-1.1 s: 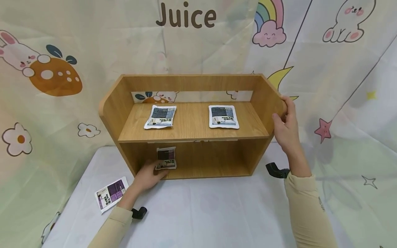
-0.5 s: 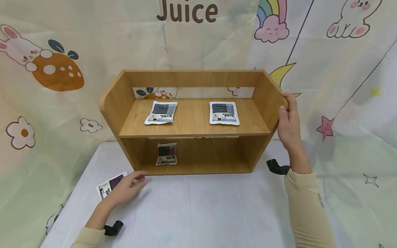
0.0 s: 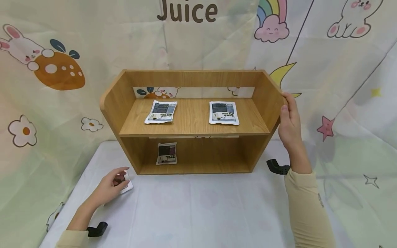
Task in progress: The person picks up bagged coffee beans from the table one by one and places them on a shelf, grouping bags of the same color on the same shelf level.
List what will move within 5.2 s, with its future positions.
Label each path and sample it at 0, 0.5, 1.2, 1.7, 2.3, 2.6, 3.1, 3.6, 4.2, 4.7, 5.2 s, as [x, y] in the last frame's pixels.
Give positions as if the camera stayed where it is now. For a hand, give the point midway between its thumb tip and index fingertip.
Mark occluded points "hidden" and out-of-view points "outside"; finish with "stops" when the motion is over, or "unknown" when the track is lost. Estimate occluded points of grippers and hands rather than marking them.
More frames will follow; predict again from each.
purple and white coffee bean bag: [118, 184] [116, 186] [119, 190] [117, 199] [138, 188] [156, 181] [178, 169] [193, 160] [204, 152] [208, 151] [212, 152]
left hand: [128, 176] [120, 179] [121, 188] [117, 195] [138, 184] [155, 177] [177, 165] [192, 155] [203, 148] [208, 146] [213, 147]

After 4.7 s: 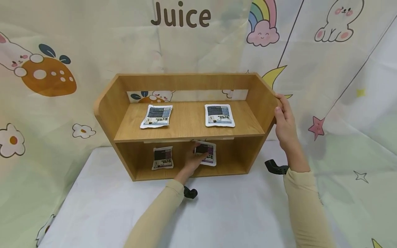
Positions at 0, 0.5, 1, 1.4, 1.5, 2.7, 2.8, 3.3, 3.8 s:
purple and white coffee bean bag: [205, 153] [208, 154] [213, 154] stops
left hand: [204, 148] [209, 149] [212, 148] [214, 151] [214, 153] [215, 156] [214, 156] [215, 157] [211, 158]

